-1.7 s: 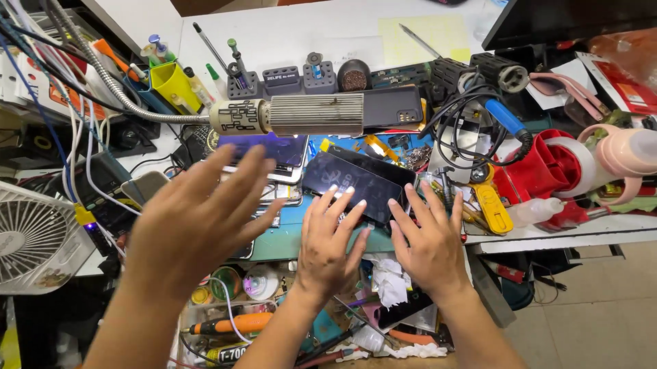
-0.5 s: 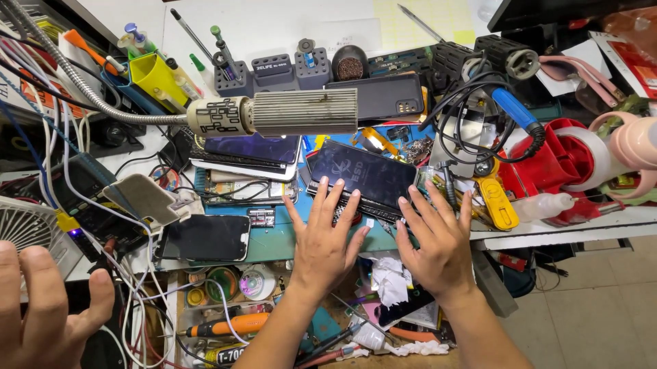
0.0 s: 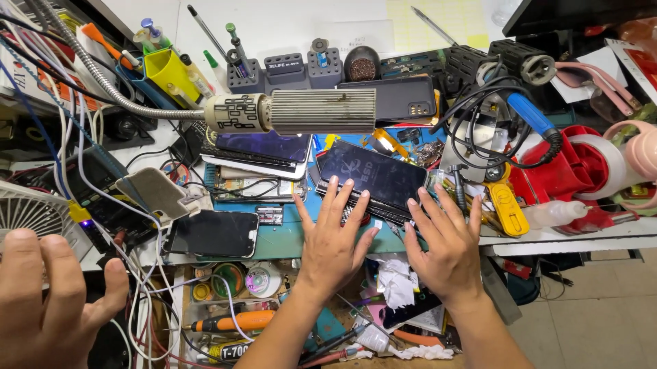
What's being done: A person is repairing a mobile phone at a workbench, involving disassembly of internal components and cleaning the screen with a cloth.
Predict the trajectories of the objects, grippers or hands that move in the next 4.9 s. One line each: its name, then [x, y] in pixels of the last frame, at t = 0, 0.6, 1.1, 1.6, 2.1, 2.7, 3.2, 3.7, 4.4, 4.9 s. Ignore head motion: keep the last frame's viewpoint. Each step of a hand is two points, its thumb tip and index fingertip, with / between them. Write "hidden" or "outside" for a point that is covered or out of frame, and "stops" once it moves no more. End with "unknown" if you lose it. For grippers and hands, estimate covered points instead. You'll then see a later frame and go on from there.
black smartphone: [373, 177] [373, 177] [373, 177] [373, 177] [373, 177] [373, 177] [373, 177] [370, 188] [386, 256] [390, 259]
dark ESD screen protector film: [373, 176] [373, 176] [373, 176] [373, 176] [373, 176] [373, 176] [373, 176] [371, 186] [387, 256] [391, 259]
left hand: [107, 268]/[77, 250] [91, 263]/[61, 246] [100, 269]/[65, 250] [373, 223]/[364, 191] [374, 223]/[366, 191] [375, 225]/[366, 192] [374, 227]/[364, 193] [341, 228]/[341, 214] [352, 248]/[356, 222] [356, 249]/[360, 221]
right hand: [409, 223]/[409, 205] [409, 223]/[408, 205] [409, 222]/[407, 204] [409, 220]/[405, 201] [411, 221]/[405, 202] [413, 220]/[406, 205] [386, 208]/[391, 171] [381, 225]/[390, 190] [445, 286]/[444, 256] [449, 291]/[448, 264]

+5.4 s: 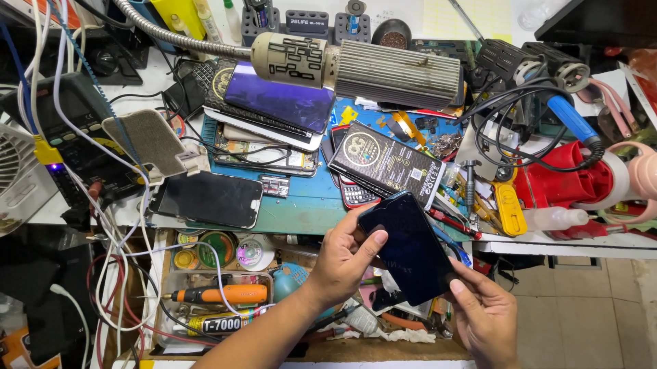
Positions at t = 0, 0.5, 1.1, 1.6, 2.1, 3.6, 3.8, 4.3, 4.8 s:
black smartphone: [408, 248] [409, 247] [392, 225] [382, 215] [383, 215] [388, 166] stops
dark ESD screen protector film: [408, 248] [409, 247] [392, 225] [382, 215] [383, 215] [388, 166] stops
left hand: [382, 234]/[386, 207] [382, 234]/[385, 203] [355, 206]/[358, 189] [344, 201]/[347, 184] [348, 204]/[347, 185] [351, 217]/[343, 187] [358, 222]/[353, 197] [391, 248]/[398, 233] [444, 227]/[440, 179]
right hand: [454, 285]/[455, 259] [453, 284]/[455, 258] [457, 266]/[451, 236] [442, 251]/[442, 221] [444, 250]/[446, 219] [397, 197]/[398, 165] [390, 206]/[396, 171] [429, 297]/[431, 294] [426, 323]/[428, 313]

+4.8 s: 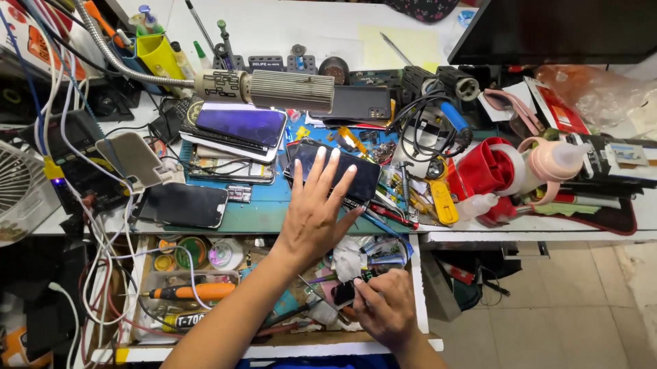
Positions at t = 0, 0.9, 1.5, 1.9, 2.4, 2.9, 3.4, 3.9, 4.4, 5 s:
dark ESD screen protector film: [337, 171] [337, 171] [334, 171] [339, 186] [278, 152] [207, 123] [216, 130] stops
left hand: [364, 209]/[353, 169] [335, 291]/[339, 279] [300, 186]/[321, 171] [311, 190]/[323, 191] [252, 158]/[258, 159] [215, 128]/[224, 123] [315, 201]/[326, 195] [365, 302]/[360, 298] [308, 222]/[314, 217] [325, 236]/[329, 228]
right hand: [357, 292]/[357, 282] [356, 300]/[355, 297] [381, 303]/[385, 299] [388, 302]/[391, 294] [392, 297]/[393, 293] [393, 301]/[393, 296] [392, 306]/[391, 298] [390, 298]/[388, 289] [334, 188]/[333, 157] [346, 270]/[354, 271]

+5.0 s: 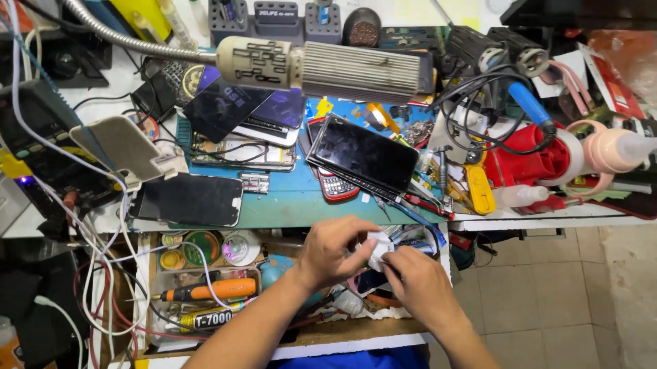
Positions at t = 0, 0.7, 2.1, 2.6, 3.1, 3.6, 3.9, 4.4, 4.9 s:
crumpled white tissue: [378, 249] [508, 282] [424, 248] [425, 248] [465, 277] [533, 323] [524, 312] [519, 306] [395, 155]
small translucent squeeze bottle: [519, 196] [519, 196] [396, 252] [399, 253] [422, 246] [532, 207] [537, 204] [522, 206] [522, 206]
left hand: [374, 241]/[377, 230] [514, 260]/[531, 233] [407, 267]/[412, 243] [409, 266]/[415, 243] [435, 262]/[441, 226] [534, 224]/[537, 198] [536, 211]/[540, 188] [515, 227]/[517, 191] [365, 196]/[351, 186]
right hand: [382, 266]/[390, 267] [521, 285]/[533, 282] [448, 237]/[434, 229] [451, 238]/[436, 229] [501, 264]/[487, 252] [580, 309]/[567, 298] [568, 295]/[551, 286] [550, 287]/[533, 278] [394, 149]/[394, 150]

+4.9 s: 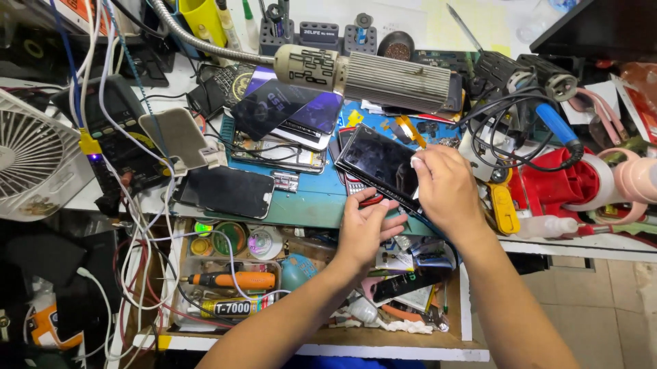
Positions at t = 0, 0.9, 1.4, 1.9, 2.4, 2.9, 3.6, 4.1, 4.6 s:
black smartphone: [386, 164] [385, 213] [376, 218] [381, 223] [379, 219] [394, 236] stops
crumpled white tissue: [418, 168] [405, 187] [400, 203] [406, 203] [411, 213] [398, 200] [405, 210] [414, 217] [411, 219]
left hand: [386, 202]/[372, 193] [380, 230]/[379, 215] [370, 228]/[370, 198] [370, 223]/[372, 216] [371, 226]/[373, 222] [384, 244]/[389, 224] [386, 248]/[391, 230] stops
right hand: [417, 159]/[417, 161] [395, 164]/[394, 141] [383, 176]/[384, 159] [390, 174]/[390, 159] [391, 179]/[394, 160] [375, 192]/[378, 182] [383, 188]/[383, 185] [391, 195]/[384, 181] [384, 196]/[384, 186]

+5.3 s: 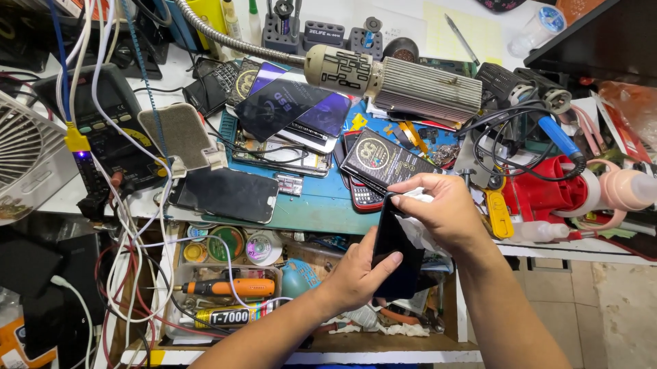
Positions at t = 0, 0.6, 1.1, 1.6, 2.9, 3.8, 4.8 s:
black smartphone: [398, 245] [393, 236] [390, 232] [393, 240] [400, 250] [393, 241] [402, 256]
crumpled white tissue: [418, 224] [417, 236] [423, 242] [409, 230] [417, 221] [420, 229] [416, 230]
left hand: [400, 254]/[399, 240] [392, 242]/[395, 222] [391, 238]/[399, 216] [395, 256]/[402, 234] [401, 266]/[406, 237] [397, 259]/[398, 230] [407, 272]/[409, 250]
right hand: [391, 200]/[389, 191] [399, 205]/[410, 189] [416, 201]/[436, 201] [397, 204]/[398, 189] [413, 182]/[415, 176] [421, 189]/[417, 179] [399, 202]/[413, 204]

